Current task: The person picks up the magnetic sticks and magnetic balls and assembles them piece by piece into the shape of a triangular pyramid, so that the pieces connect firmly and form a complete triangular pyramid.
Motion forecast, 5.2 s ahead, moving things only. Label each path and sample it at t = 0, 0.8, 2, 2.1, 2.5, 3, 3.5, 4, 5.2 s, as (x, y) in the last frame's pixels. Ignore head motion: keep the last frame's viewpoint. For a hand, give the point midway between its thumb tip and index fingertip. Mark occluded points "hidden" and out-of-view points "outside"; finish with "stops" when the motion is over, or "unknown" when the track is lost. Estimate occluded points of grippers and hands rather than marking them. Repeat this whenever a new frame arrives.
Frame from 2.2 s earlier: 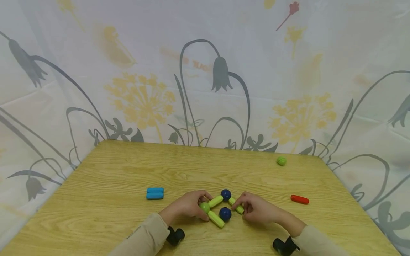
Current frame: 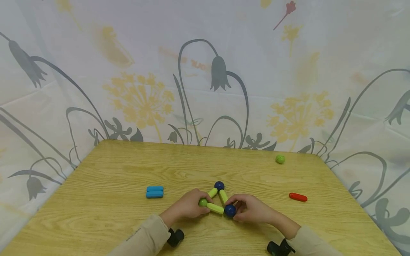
red magnetic stick: (298, 197) (298, 197) (298, 197) (298, 197) (297, 196) (282, 201) (261, 201) (246, 200) (223, 200)
dark blue magnetic ball: (219, 186) (210, 187) stops
right hand: (231, 211) (245, 203) (292, 194) (294, 194) (294, 197) (281, 199) (259, 200) (245, 197) (223, 198)

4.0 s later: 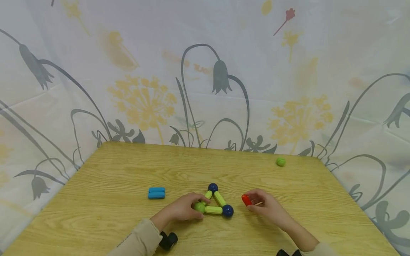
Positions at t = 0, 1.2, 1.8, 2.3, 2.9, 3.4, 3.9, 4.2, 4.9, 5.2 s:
red magnetic stick: (247, 201) (224, 201) stops
light blue magnetic stick: (156, 196) (156, 196) (156, 196) (157, 195) (159, 197) (170, 197) (184, 195) (192, 197) (207, 210) (214, 216)
green magnetic ball: (200, 208) (200, 208) (200, 208) (200, 208) (200, 208) (200, 208) (200, 215) (200, 215) (205, 225) (208, 229)
dark blue magnetic ball: (213, 188) (213, 188) (213, 188) (213, 188) (213, 188) (213, 188) (210, 190) (209, 191) (203, 194) (200, 198)
yellow-green magnetic stick: (213, 210) (213, 210) (213, 210) (213, 210) (213, 210) (213, 210) (214, 213) (214, 213) (218, 217) (220, 216)
left hand: (209, 209) (209, 209) (195, 199) (167, 192) (163, 197) (173, 196) (186, 194) (194, 195) (210, 208) (215, 214)
right hand: (246, 199) (224, 199) (225, 204) stops

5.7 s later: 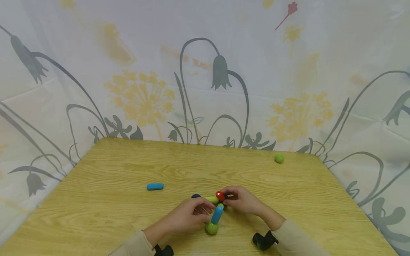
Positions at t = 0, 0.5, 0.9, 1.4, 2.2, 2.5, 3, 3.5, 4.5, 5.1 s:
light blue magnetic stick: (217, 214) (223, 215) (223, 215) (223, 215) (223, 215) (223, 215) (223, 215) (223, 215) (233, 210) (228, 206)
light blue magnetic stick: (155, 186) (155, 186) (155, 186) (156, 187) (190, 189) (198, 194) (204, 197) (206, 198) (210, 204) (211, 203)
green magnetic ball: (211, 228) (217, 228) (217, 228) (217, 228) (217, 228) (217, 228) (217, 228) (224, 227) (234, 225) (232, 220)
dark blue magnetic ball: (224, 203) (224, 201) (224, 201) (224, 201) (224, 201) (224, 201) (224, 201) (223, 196) (221, 195) (215, 193)
dark blue magnetic ball: (196, 197) (197, 203) (197, 203) (197, 203) (197, 203) (197, 203) (197, 203) (199, 209) (204, 219) (203, 219)
yellow-green magnetic stick: hidden (206, 214) (206, 214) (206, 214) (206, 214) (206, 214) (206, 214) (211, 216) (219, 220) (218, 217)
left hand: (214, 212) (174, 189) (159, 182) (162, 185) (192, 187) (200, 191) (207, 194) (209, 197) (216, 196) (215, 199)
right hand: (222, 197) (222, 198) (222, 197) (222, 197) (222, 196) (222, 195) (221, 196) (219, 195) (233, 217) (227, 210)

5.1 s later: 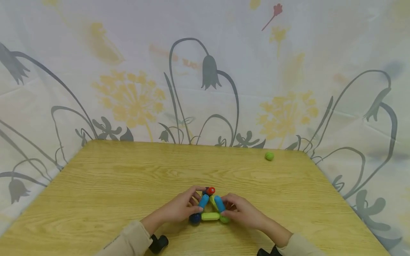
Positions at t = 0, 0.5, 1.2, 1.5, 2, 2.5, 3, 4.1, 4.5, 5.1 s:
green magnetic ball: (270, 156) (270, 156) (270, 156) (270, 156) (269, 157) (269, 157) (265, 170) (216, 186) (210, 190) (209, 190)
right hand: (220, 208) (217, 205) (239, 187) (253, 170) (267, 158) (271, 156) (264, 169) (216, 186) (209, 189) (216, 198)

